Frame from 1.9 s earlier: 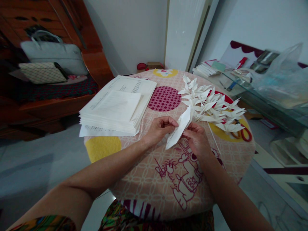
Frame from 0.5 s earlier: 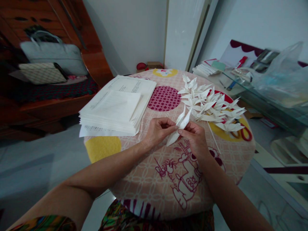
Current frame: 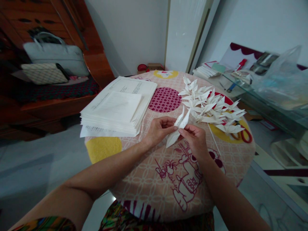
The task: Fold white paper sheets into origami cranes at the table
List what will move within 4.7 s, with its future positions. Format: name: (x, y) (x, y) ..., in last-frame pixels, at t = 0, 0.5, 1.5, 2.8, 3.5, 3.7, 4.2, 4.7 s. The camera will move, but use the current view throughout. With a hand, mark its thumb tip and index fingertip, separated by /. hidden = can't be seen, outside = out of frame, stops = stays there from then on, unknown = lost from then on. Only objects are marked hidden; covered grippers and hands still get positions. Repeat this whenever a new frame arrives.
partly folded white paper crane: (178, 129) (178, 129) (177, 134) (175, 143) (176, 137) stops
left hand: (180, 128)/(178, 122) (181, 128)/(175, 128) (180, 128)/(176, 131) (175, 126)/(174, 124) (181, 132)/(173, 134) (181, 132)/(175, 134) (180, 130)/(174, 135) (180, 129)/(176, 132)
right hand: (179, 130)/(179, 133) (178, 131)/(178, 132) (175, 137)/(172, 135) (173, 146)/(172, 143) (173, 137)/(174, 140) (174, 137)/(174, 140) (173, 137)/(176, 142) (173, 135)/(174, 141)

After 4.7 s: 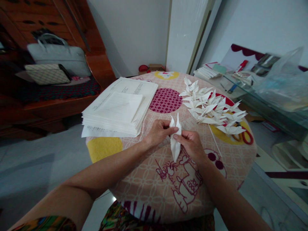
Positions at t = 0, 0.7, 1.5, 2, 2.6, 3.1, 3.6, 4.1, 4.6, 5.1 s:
partly folded white paper crane: (175, 137) (178, 142) (177, 142) (179, 143) (178, 139) (173, 133) (174, 133) (172, 134) (168, 131) (168, 129)
left hand: (180, 129)/(176, 133) (175, 122)/(173, 127) (178, 123)/(174, 127) (174, 122)/(172, 125) (183, 135)/(175, 136) (176, 128)/(174, 129) (178, 130)/(172, 134) (176, 130)/(172, 132) (171, 127)/(168, 128) (172, 125)/(169, 127)
right hand: (173, 136)/(174, 142) (174, 139)/(177, 145) (174, 139)/(178, 145) (175, 140)/(176, 142) (178, 130)/(176, 138) (172, 136)/(172, 143) (171, 137)/(170, 141) (170, 143)/(170, 144) (170, 144)/(171, 150) (171, 142)/(170, 147)

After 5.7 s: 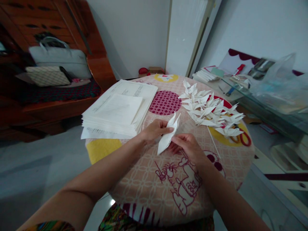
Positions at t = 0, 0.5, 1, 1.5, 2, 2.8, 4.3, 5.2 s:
partly folded white paper crane: (168, 135) (171, 144) stops
left hand: (176, 130)/(170, 134) (168, 144)/(170, 143) (170, 142)/(172, 140) (171, 141)/(170, 140) (171, 140)/(170, 139) (170, 140)/(170, 139) (170, 139)/(170, 140) (170, 139)/(171, 142)
right hand: (172, 137)/(171, 143) (179, 143)/(178, 140) (183, 143)/(180, 145) (180, 145)/(180, 148) (180, 144)/(180, 148) (182, 146)/(182, 149) (184, 147)/(183, 149) (188, 146)/(189, 149)

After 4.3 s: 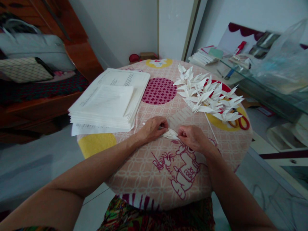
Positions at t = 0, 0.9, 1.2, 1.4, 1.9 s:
right hand: (180, 137)/(180, 138) (185, 135)/(186, 138) (177, 138)/(176, 138) (177, 137)/(175, 138) (180, 140)/(179, 140)

